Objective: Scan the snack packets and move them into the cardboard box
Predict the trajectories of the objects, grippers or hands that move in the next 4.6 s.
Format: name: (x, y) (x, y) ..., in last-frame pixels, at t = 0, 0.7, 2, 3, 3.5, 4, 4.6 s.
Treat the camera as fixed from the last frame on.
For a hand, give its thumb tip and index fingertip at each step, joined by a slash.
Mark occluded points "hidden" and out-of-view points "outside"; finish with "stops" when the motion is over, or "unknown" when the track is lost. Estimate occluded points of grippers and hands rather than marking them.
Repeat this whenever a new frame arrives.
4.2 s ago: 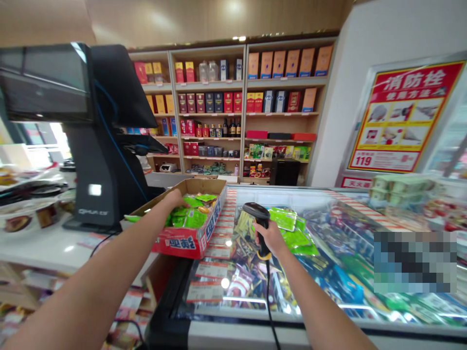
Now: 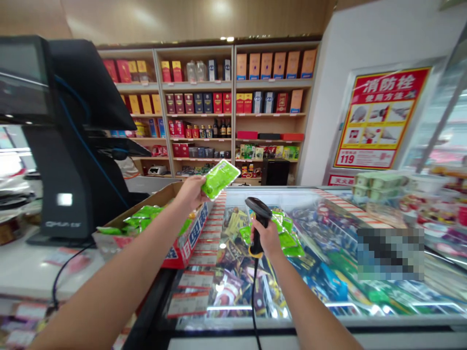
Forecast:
black barcode scanner: (259, 218) (261, 222) (279, 212) (250, 228) (250, 227) (264, 217) (254, 224)
green snack packet: (220, 179) (225, 215) hidden hidden hidden hidden hidden
green snack packet: hidden hidden hidden (180, 221) (183, 216) (233, 217) (225, 222)
left hand: (207, 176)/(207, 176) (223, 215)/(216, 214) unknown
right hand: (251, 219)/(253, 223) (252, 222)/(255, 229) (271, 209)/(273, 215) (242, 228)/(246, 235) (241, 228)/(246, 235) (258, 217)/(258, 220) (249, 233)/(253, 237)

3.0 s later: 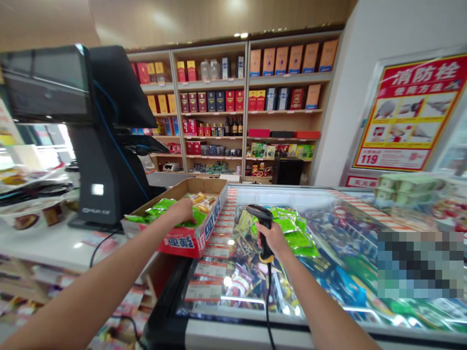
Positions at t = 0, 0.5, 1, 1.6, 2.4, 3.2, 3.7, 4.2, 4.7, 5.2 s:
black barcode scanner: (263, 225) (263, 223) (278, 214) (268, 221) (281, 213) (276, 216) (272, 217) (273, 218) (267, 221) (276, 217)
green snack packet: (196, 214) (199, 209) (247, 213) (237, 218) (249, 218) (246, 218) (246, 218) hidden hidden hidden
green snack packet: hidden hidden hidden hidden hidden hidden (194, 193) (243, 216) stops
right hand: (255, 224)/(259, 231) (254, 224)/(259, 231) (272, 214)/(271, 217) (262, 229)/(266, 233) (273, 213)/(276, 222) (267, 216)/(269, 221) (263, 219)/(267, 224) (267, 224)/(268, 224) (263, 232)/(267, 236) (268, 220)/(270, 224)

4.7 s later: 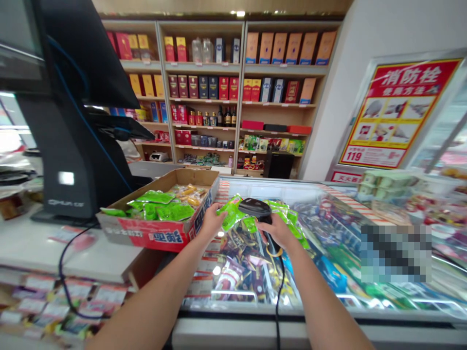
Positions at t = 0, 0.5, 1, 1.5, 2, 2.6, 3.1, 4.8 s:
black barcode scanner: (260, 215) (269, 211) (285, 204) (279, 204) (277, 204) (276, 205) (257, 217) (296, 202)
green snack packet: (232, 212) (234, 212) (248, 206) (241, 211) (241, 211) hidden hidden hidden
green snack packet: hidden hidden hidden hidden (182, 206) (237, 202) (230, 213) (243, 210)
left hand: (229, 213)/(226, 211) (229, 213)/(226, 211) (240, 207)/(241, 202) (201, 194)/(199, 192) (189, 199)/(182, 194) (227, 205)/(224, 201) (226, 216)/(224, 212) (209, 186)/(207, 186)
right hand: (255, 226)/(259, 229) (261, 214)/(262, 218) (277, 203)/(277, 209) (270, 205)/(272, 212) (269, 206)/(270, 210) (267, 209)/(267, 214) (253, 230)/(257, 231) (287, 200)/(288, 205)

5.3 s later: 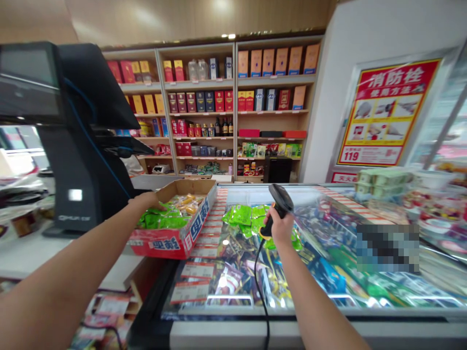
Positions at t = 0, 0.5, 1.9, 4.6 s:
black barcode scanner: (279, 205) (276, 205) (276, 207) (268, 210)
green snack packet: hidden (187, 181) (233, 214) hidden
right hand: (269, 206)/(270, 212) (266, 207)/(268, 213) (269, 206)/(271, 210) (261, 211)/(261, 213)

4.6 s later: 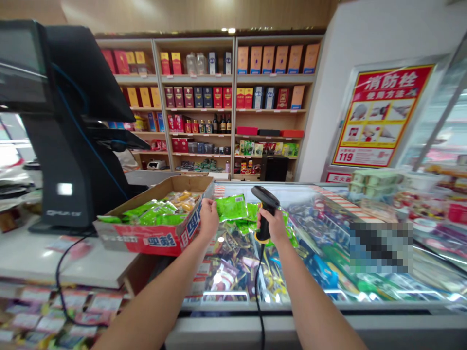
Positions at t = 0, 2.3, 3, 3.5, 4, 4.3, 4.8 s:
black barcode scanner: (266, 207) (275, 203) (273, 204) (272, 204) (250, 215) (249, 216) (261, 210)
green snack packet: hidden (165, 207) (166, 205) (218, 194) (223, 210) (224, 211) (227, 212)
left hand: (212, 202)/(213, 204) (160, 212)/(157, 205) (156, 210)/(153, 205) (211, 192)/(209, 193) (222, 212)/(218, 208) (220, 213)/(217, 209) (225, 213)/(219, 211)
right hand: (259, 209)/(259, 210) (266, 203)/(267, 208) (264, 203)/(266, 208) (264, 205)/(265, 211) (245, 224)/(248, 225) (246, 225)/(248, 227) (255, 211)/(257, 214)

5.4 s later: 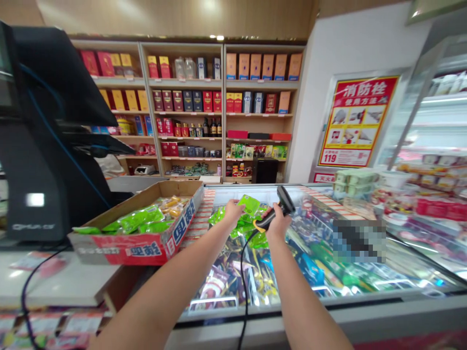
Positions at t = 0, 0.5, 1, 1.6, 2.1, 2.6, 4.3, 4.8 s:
black barcode scanner: (281, 205) (276, 205) (271, 205) (265, 206) (236, 219) (238, 220) (275, 205) (273, 205)
green snack packet: hidden hidden (150, 212) (221, 210) (212, 216) (214, 217) hidden hidden
left hand: (246, 207)/(243, 202) (208, 198)/(204, 197) (161, 202)/(151, 203) (222, 214)/(215, 213) (211, 215)/(206, 215) (211, 216)/(206, 215) unknown
right hand: (275, 201)/(276, 208) (267, 202)/(269, 208) (262, 203)/(262, 212) (257, 206)/(258, 209) (232, 229)/(235, 232) (234, 228)/(239, 237) (266, 203)/(266, 211) (263, 204)/(264, 210)

